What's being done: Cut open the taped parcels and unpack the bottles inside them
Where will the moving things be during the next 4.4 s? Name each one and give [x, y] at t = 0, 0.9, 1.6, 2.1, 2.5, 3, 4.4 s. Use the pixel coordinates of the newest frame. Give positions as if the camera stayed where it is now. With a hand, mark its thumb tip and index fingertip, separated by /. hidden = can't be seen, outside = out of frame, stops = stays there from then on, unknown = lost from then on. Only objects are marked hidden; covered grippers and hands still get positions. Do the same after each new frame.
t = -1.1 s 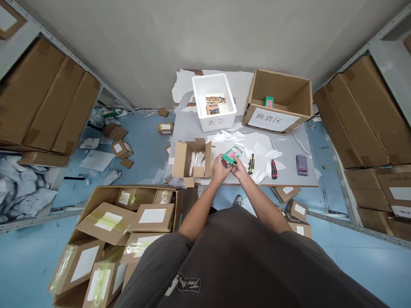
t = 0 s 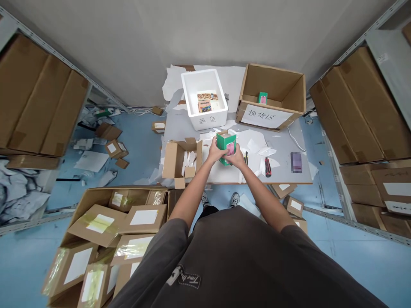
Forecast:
green product box: [226, 145] [226, 160] [228, 161] [226, 163] [227, 161] [224, 168] [224, 168]
pink bottle: hidden [226, 160] [229, 160] [226, 162] [227, 157] [223, 141] [219, 133]
left hand: [230, 151]/[220, 135] [226, 164]/[223, 152] [228, 163]/[224, 155] [228, 166]/[224, 158] [228, 162]/[225, 153] [220, 132]/[220, 123] [223, 147]/[211, 116]
right hand: [224, 156]/[231, 143] [227, 167]/[229, 152] [229, 166]/[227, 155] [226, 170]/[226, 159] [224, 168]/[227, 159] [228, 166]/[228, 152] [225, 155]/[225, 131]

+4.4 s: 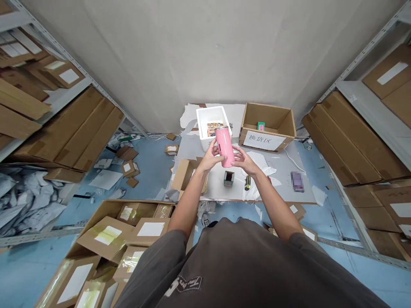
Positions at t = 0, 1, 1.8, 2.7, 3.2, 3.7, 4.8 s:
pink bottle: [225, 147] [227, 149] [229, 150] [229, 150] [229, 157] [229, 162] [230, 176]
left hand: [228, 157]/[219, 135] [231, 162]/[220, 137] [233, 160]/[217, 134] [231, 162]/[219, 135] [225, 146]/[221, 131] [229, 158]/[230, 149] [234, 181]/[230, 167]
right hand: [230, 163]/[230, 146] [227, 166]/[230, 143] [227, 166]/[234, 140] [228, 167]/[235, 140] [231, 173]/[233, 147] [236, 181]/[240, 162] [232, 183]/[232, 172]

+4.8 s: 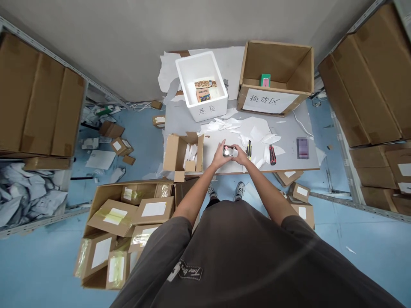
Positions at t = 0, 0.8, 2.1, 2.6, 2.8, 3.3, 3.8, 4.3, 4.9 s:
open cardboard box with paper padding: [185, 155] [185, 155] [185, 155] [185, 155] [185, 155] [185, 155] [185, 155] [192, 156] [235, 151]
green product box: [229, 151] [230, 153] [230, 134] [271, 73] [280, 67] [284, 83] stops
left hand: [232, 157]/[227, 141] [227, 158]/[229, 146] [230, 141]/[227, 126] [280, 62]/[277, 48] [294, 50]/[288, 43] [281, 52]/[276, 47] [199, 107]/[197, 97] [186, 179]/[189, 171] [224, 176]/[227, 173]
right hand: [230, 159]/[230, 147] [233, 157]/[232, 143] [228, 140]/[231, 125] [280, 61]/[285, 47] [294, 48]/[296, 41] [299, 50]/[300, 45] [220, 107]/[220, 96] [202, 177]/[200, 164] [244, 176]/[244, 165]

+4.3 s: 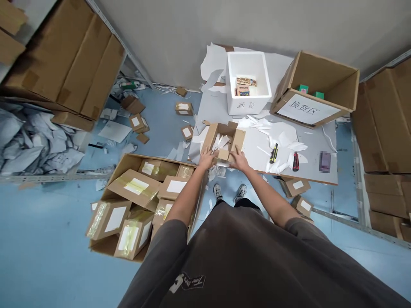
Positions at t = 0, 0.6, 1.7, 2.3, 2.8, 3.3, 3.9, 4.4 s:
open cardboard box with paper padding: [223, 143] [275, 146] hidden hidden hidden hidden hidden hidden
small taped parcel with white label: [164, 211] [164, 211] [164, 211] [164, 211] [164, 211] [178, 212] [175, 224] [160, 209]
left hand: [214, 163]/[217, 157] [260, 166]/[262, 165] [330, 196]/[338, 185] [186, 226]/[176, 219] [165, 239]/[150, 235] [176, 216]/[163, 212] [173, 234]/[157, 231] [151, 217]/[125, 212]
right hand: [229, 165]/[228, 153] [276, 172]/[279, 160] [345, 202]/[354, 189] [218, 202]/[209, 188] [175, 223]/[161, 213] [196, 217]/[184, 206] [194, 228]/[180, 213] [178, 219]/[168, 198]

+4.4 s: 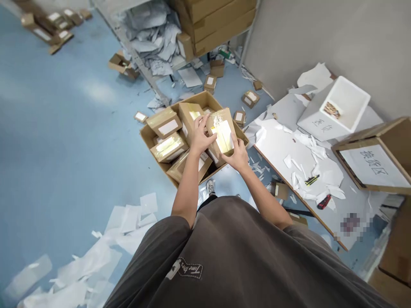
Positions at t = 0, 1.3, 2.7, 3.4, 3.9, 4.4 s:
small taped parcel with white label: [222, 134] [303, 154] [304, 149] [305, 147] [303, 148] [300, 150]
left hand: [216, 133]/[210, 113] [293, 161]/[297, 153] [294, 154]/[300, 149] [296, 148]/[294, 140] [290, 145]/[291, 147] [288, 146]/[288, 149]
right hand: [222, 154]/[232, 132] [295, 167]/[302, 158] [300, 160]/[304, 153] [312, 155]/[313, 153] [312, 160]/[301, 157] [311, 162]/[299, 159]

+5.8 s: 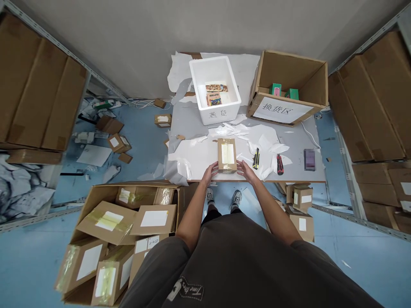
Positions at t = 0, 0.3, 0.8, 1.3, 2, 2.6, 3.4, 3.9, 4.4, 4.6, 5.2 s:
yellow-green and black utility knife: [256, 158] [256, 158] [256, 158] [256, 158] [256, 158] [256, 158] [230, 144] [223, 149] [234, 164] [238, 169] [251, 171]
left hand: [214, 163]/[218, 161] [212, 154]/[218, 148] [214, 159]/[216, 153] [214, 160]/[216, 156] [214, 156]/[215, 154] [218, 163]/[216, 142] [231, 167]/[220, 147] [232, 163]/[221, 148] [231, 165]/[220, 148] [231, 166]/[219, 148] [234, 170]/[237, 159]
right hand: [242, 159]/[234, 160] [243, 149]/[236, 147] [242, 153]/[235, 151] [238, 156]/[232, 154] [238, 152]/[233, 151] [260, 155]/[260, 155] [230, 148]/[230, 143] [221, 155]/[225, 148] unknown

